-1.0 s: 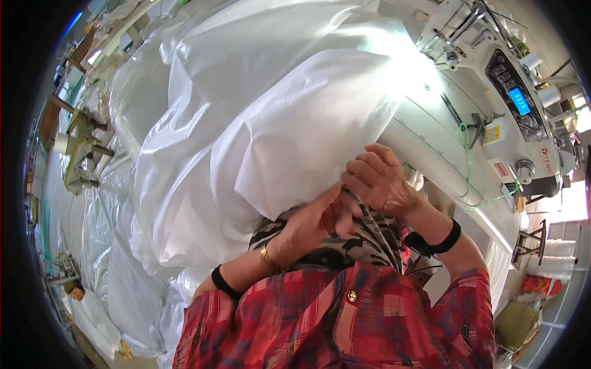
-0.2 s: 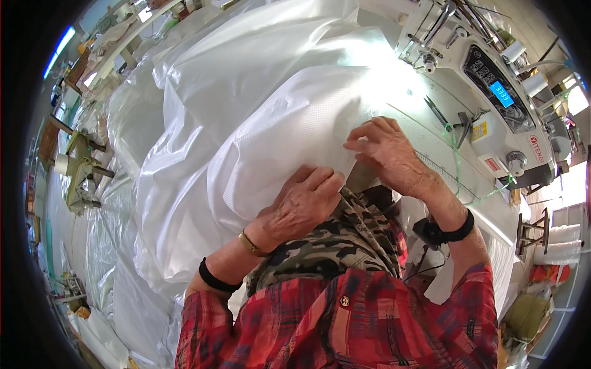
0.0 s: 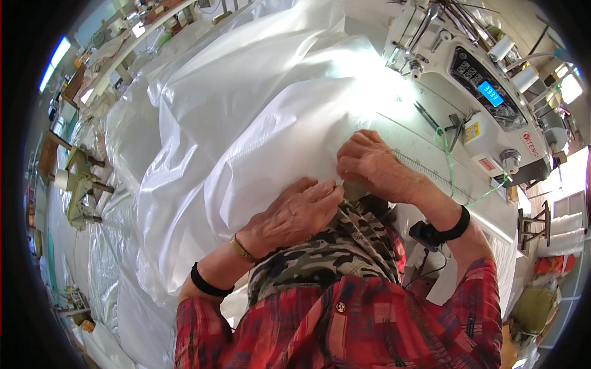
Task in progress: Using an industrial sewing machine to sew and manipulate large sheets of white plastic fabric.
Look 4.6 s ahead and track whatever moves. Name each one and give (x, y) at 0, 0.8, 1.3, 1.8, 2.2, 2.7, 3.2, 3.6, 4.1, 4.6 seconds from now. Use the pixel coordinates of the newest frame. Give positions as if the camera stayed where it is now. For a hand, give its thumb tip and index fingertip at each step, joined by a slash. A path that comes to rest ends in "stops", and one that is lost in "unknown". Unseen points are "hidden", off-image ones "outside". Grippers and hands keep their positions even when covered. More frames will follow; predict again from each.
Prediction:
large white plastic fabric sheet: (259, 138) (251, 110) (264, 110) (290, 98) (289, 94) (286, 80) (280, 79) (284, 77) stops
left hand: (326, 213)/(333, 201) (318, 186)/(318, 188) (313, 191)/(319, 189) (330, 199)/(331, 205) (332, 185)/(329, 192) (353, 135)/(357, 139) (364, 119)/(368, 120) (364, 125)/(363, 125) (361, 137)/(359, 136) (354, 136)/(356, 131)
right hand: (351, 175)/(345, 172) (344, 158)/(352, 150) (353, 134)/(364, 124) (356, 117)/(371, 103) (357, 119)/(371, 105) (364, 109)/(373, 100) (376, 111)/(373, 106) (375, 114)/(369, 107) (377, 121)/(370, 117) (378, 118)/(373, 110)

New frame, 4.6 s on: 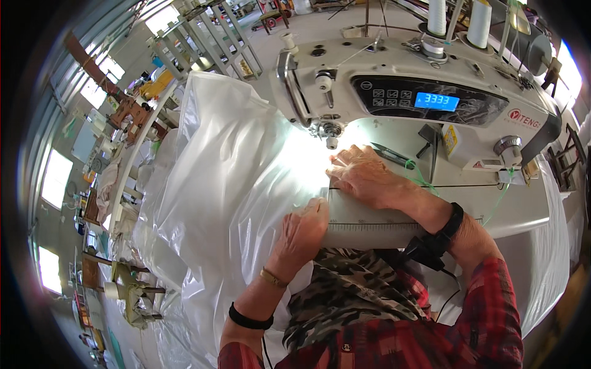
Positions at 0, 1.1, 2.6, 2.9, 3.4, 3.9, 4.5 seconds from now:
large white plastic fabric sheet: (235, 194) (235, 191) (232, 198) (228, 194) (222, 205) stops
black thread snips on green string: (392, 156) (392, 156) (392, 156) (392, 156) (392, 156) (373, 169) (316, 157)
left hand: (318, 217)/(320, 210) (320, 177)/(316, 180) (322, 190)/(321, 186) (315, 170)/(312, 172) (311, 154)/(309, 158) (290, 159)/(288, 159) (293, 163)/(292, 161)
right hand: (338, 183)/(333, 174) (337, 182)/(334, 165) (338, 139)/(343, 136) (333, 143)/(345, 136) (379, 163)/(384, 141) (384, 177)/(388, 170) (324, 166)/(326, 157)

